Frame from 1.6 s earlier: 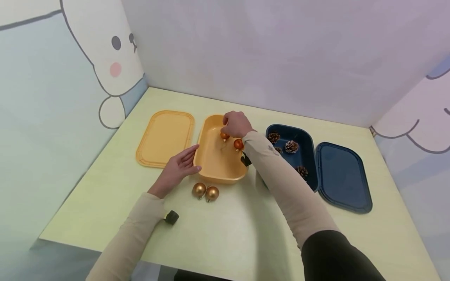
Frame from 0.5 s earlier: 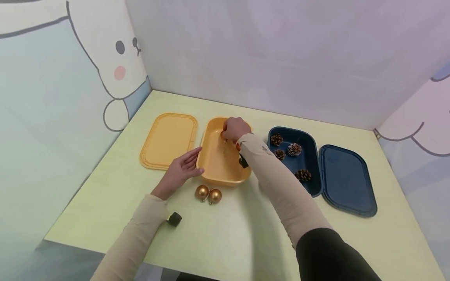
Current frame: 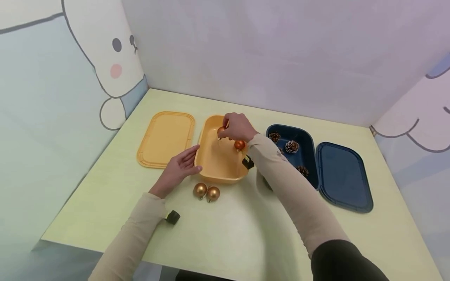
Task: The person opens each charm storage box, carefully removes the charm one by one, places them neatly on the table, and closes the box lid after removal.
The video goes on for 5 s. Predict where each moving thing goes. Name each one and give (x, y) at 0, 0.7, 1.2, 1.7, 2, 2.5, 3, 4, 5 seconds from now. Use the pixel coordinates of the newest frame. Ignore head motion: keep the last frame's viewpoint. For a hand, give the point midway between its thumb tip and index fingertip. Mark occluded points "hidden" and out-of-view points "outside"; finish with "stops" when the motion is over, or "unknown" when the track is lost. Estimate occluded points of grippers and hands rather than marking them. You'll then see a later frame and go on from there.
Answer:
gold ball ornament: (221, 133) (235, 145) (239, 170) (231, 192) (229, 196) stops
right hand: (221, 133) (230, 146) (233, 175) (229, 197) (227, 201) (225, 198) stops

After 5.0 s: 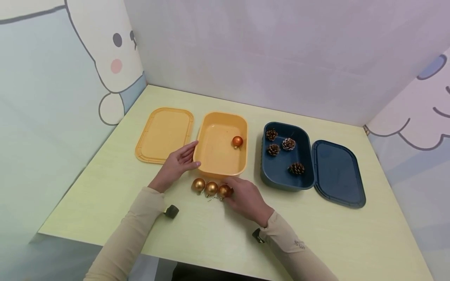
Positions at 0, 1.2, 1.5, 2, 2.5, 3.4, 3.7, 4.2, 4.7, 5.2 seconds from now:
right hand: (223, 194) (224, 192) (225, 193) (228, 188) (230, 152) (235, 139) (236, 140) (235, 140) (230, 142) (232, 150)

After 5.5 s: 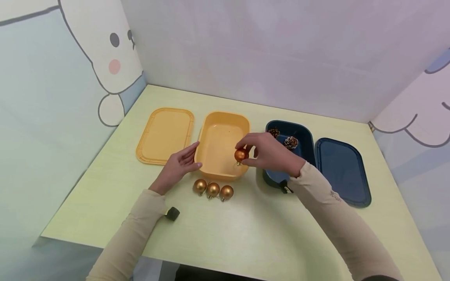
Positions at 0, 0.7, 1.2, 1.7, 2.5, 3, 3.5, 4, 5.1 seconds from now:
copper-orange ball ornament: (240, 155) (247, 177) (244, 188) (240, 193) stops
right hand: (238, 158) (246, 179) (243, 193) (239, 197) (237, 198) (236, 195) (238, 195) (239, 195) (249, 190)

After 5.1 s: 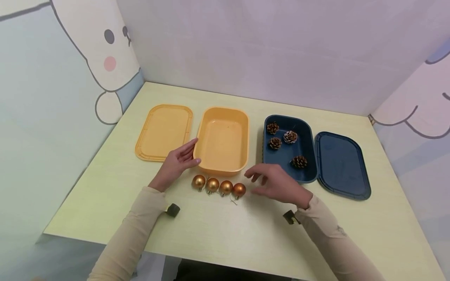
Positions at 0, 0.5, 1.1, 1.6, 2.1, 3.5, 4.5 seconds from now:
small brown pine cone: (272, 128) (272, 128) (272, 128) (272, 127) (272, 126) (271, 151) (258, 188)
right hand: (248, 186) (267, 166) (277, 127) (274, 126) (272, 128) (271, 153) (257, 193)

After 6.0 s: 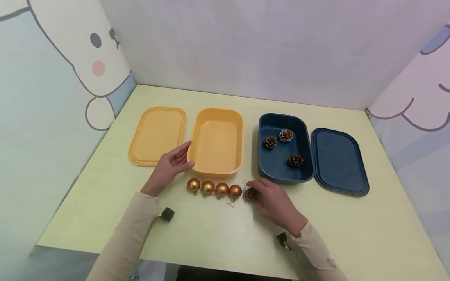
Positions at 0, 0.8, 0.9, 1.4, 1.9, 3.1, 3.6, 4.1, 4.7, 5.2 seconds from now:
large brown pine cone: (295, 161) (295, 161) (295, 161) (295, 161) (295, 161) (293, 159) (292, 157) (292, 156) (288, 165) (281, 180)
right hand: (253, 196) (253, 193) (252, 193) (255, 193) (265, 183) (294, 159) (294, 159) (291, 158) (287, 169) (279, 184)

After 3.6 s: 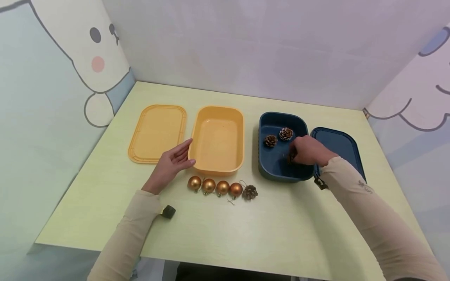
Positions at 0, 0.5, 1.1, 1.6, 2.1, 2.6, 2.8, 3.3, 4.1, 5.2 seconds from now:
large brown pine cone: (292, 156) (293, 154) (290, 164) (283, 178) (275, 190) (270, 192) (269, 191) stops
right hand: (294, 158) (292, 157) (288, 167) (280, 182) (272, 195) (266, 196) (267, 195) (267, 195) (269, 196) (272, 196)

